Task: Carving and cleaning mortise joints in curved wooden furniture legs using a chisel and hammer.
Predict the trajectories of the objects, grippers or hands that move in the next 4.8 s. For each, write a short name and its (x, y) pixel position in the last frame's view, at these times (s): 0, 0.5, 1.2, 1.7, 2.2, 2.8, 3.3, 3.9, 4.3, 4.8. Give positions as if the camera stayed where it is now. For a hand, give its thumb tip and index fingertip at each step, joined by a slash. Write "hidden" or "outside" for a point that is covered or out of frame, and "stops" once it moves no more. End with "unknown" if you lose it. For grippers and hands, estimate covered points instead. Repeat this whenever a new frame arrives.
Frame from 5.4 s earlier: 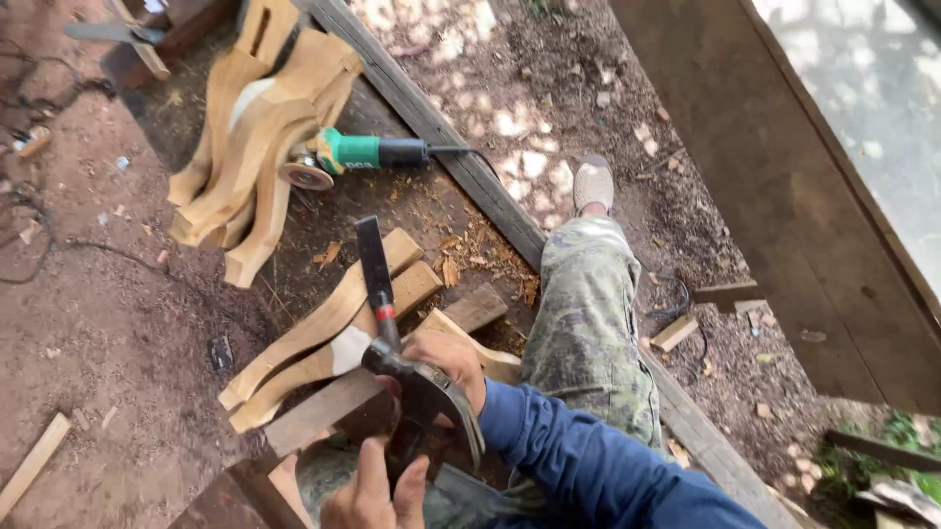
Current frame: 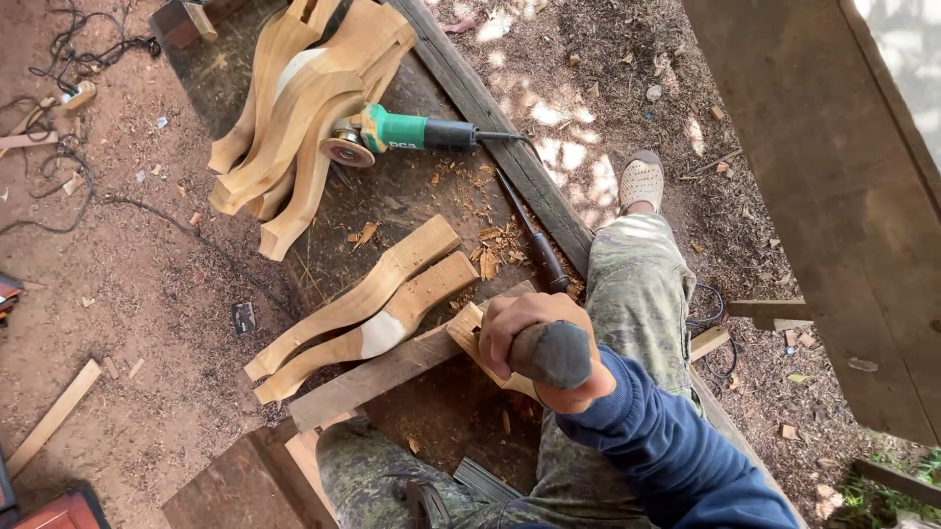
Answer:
claw hammer: (423, 503) (423, 503) (387, 473) outside (363, 511) outside outside outside outside outside
wide chisel with red band and wooden handle: (532, 344) (519, 362) (511, 345) (522, 318) (568, 383) (545, 375) (528, 366) (510, 355) (551, 379) (545, 382)
right hand: (611, 385)/(503, 357) (593, 401)/(496, 363) (519, 353)/(489, 363) (523, 345)/(498, 308) (621, 411)/(531, 386) (612, 417)/(512, 379) (510, 393)/(490, 367) (538, 398)/(480, 362) (593, 384)/(524, 386) (586, 397)/(508, 384)

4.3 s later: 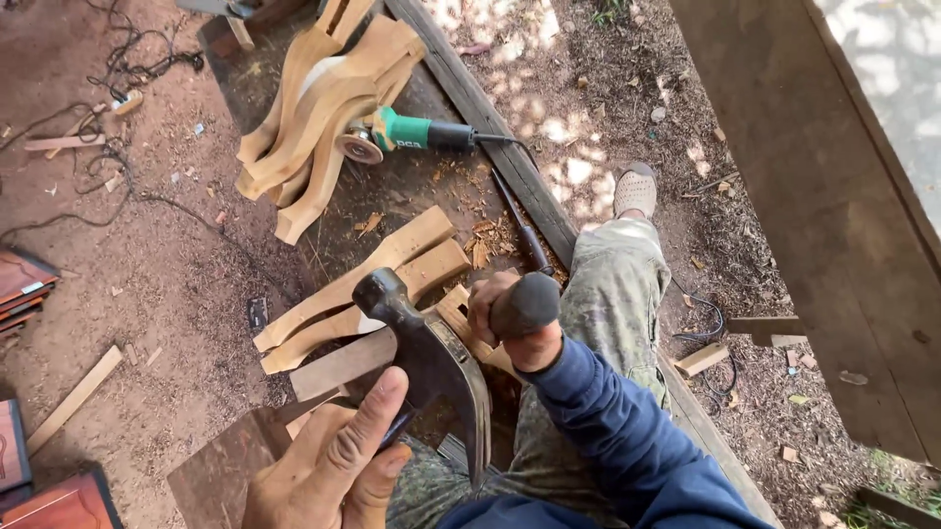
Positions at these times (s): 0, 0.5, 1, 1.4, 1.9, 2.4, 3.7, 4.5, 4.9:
claw hammer: (421, 370) (425, 379) (445, 401) (432, 379) (434, 340) (408, 341) (455, 388) (420, 388) (479, 344)
wide chisel with red band and wooden handle: (513, 312) (507, 313) (495, 306) (488, 301) (510, 315) (514, 310) hidden (530, 315) hidden
left hand: (406, 451)/(393, 372) (414, 457)/(404, 375) (438, 440)/(450, 359) (441, 433)/(442, 359) (415, 431)/(413, 354) (426, 444)/(424, 360) (463, 445)/(481, 366) (423, 464)/(414, 376) (456, 430)/(477, 349)
right hand: (544, 309)/(493, 324) (537, 317)/(479, 321) (495, 331)/(472, 310) (495, 338)/(472, 325) (534, 343)/(490, 333) (473, 345)/(469, 315) (493, 361)/(479, 348) (588, 341)/(509, 324) (512, 311)/(486, 331)

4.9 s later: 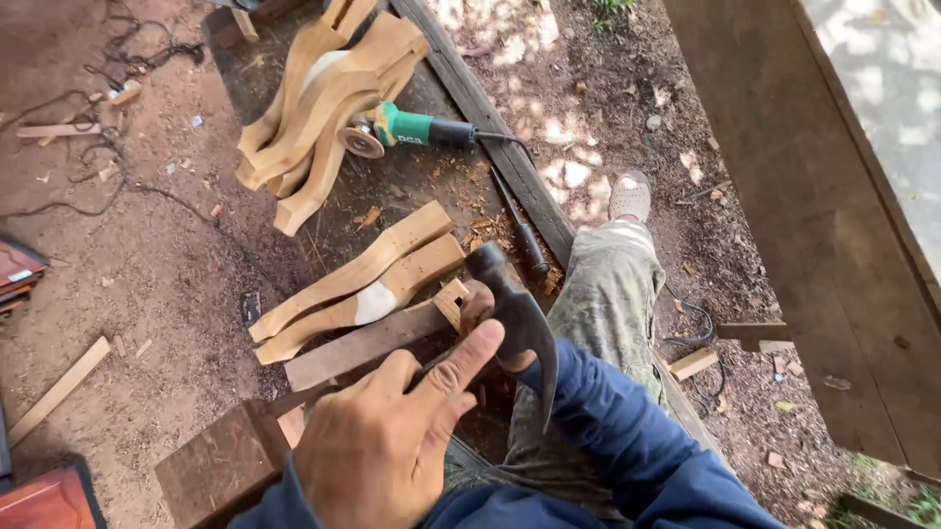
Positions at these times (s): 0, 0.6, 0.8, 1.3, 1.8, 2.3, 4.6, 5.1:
claw hammer: (507, 323) (523, 361) (535, 354) (491, 382) (520, 328) (521, 325) hidden hidden
wide chisel with red band and wooden handle: hidden hidden hidden (534, 315) hidden hidden (448, 386) (454, 373)
left hand: (462, 426)/(486, 345) (486, 440)/(503, 351) (485, 447)/(513, 358) (454, 468)/(460, 393) (480, 430)/(493, 340) (478, 425)/(493, 345) (368, 476)/(364, 466) unknown
right hand: (512, 315)/(485, 335) (510, 341)/(497, 337) (501, 334)/(498, 336) (571, 346)/(508, 333) (502, 313)/(477, 310) (514, 327)/(470, 314) (406, 471)/(392, 425) (400, 428)/(410, 404)

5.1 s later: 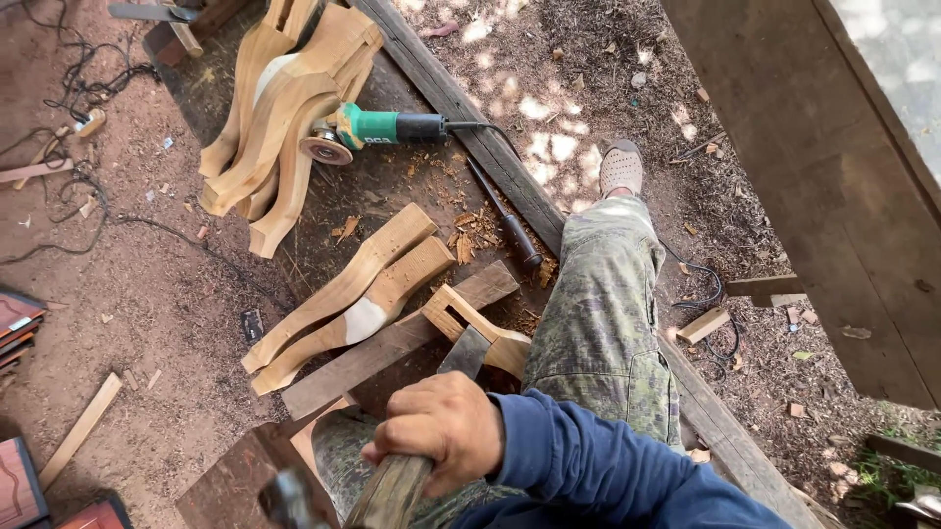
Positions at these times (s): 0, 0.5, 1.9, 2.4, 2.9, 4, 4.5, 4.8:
claw hammer: hidden (382, 466) (334, 435) (321, 448) (309, 460) (328, 431) stops
wide chisel with red band and wooden handle: (434, 408) (428, 411) (427, 310) (385, 353) (393, 366) (402, 385) (405, 384) (410, 391)
right hand: (378, 479)/(386, 453) (396, 436)/(407, 415) (405, 373)/(411, 336) (363, 404)/(354, 378) (382, 401)/(363, 382) (398, 426)/(351, 395) (385, 431)/(390, 408) (392, 429)/(387, 407)

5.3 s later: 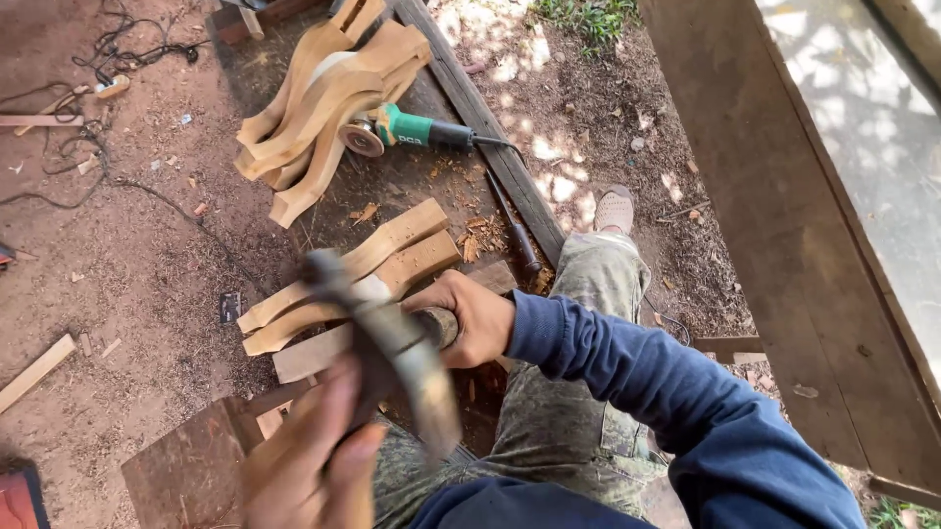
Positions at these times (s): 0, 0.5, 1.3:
claw hammer: (375, 353) (434, 324) (433, 329)
left hand: (391, 405)/(381, 336) (410, 394)/(404, 328) (409, 403)/(408, 330)
right hand: (427, 363)/(419, 343) (442, 349)/(433, 324) (447, 352)/(444, 327)

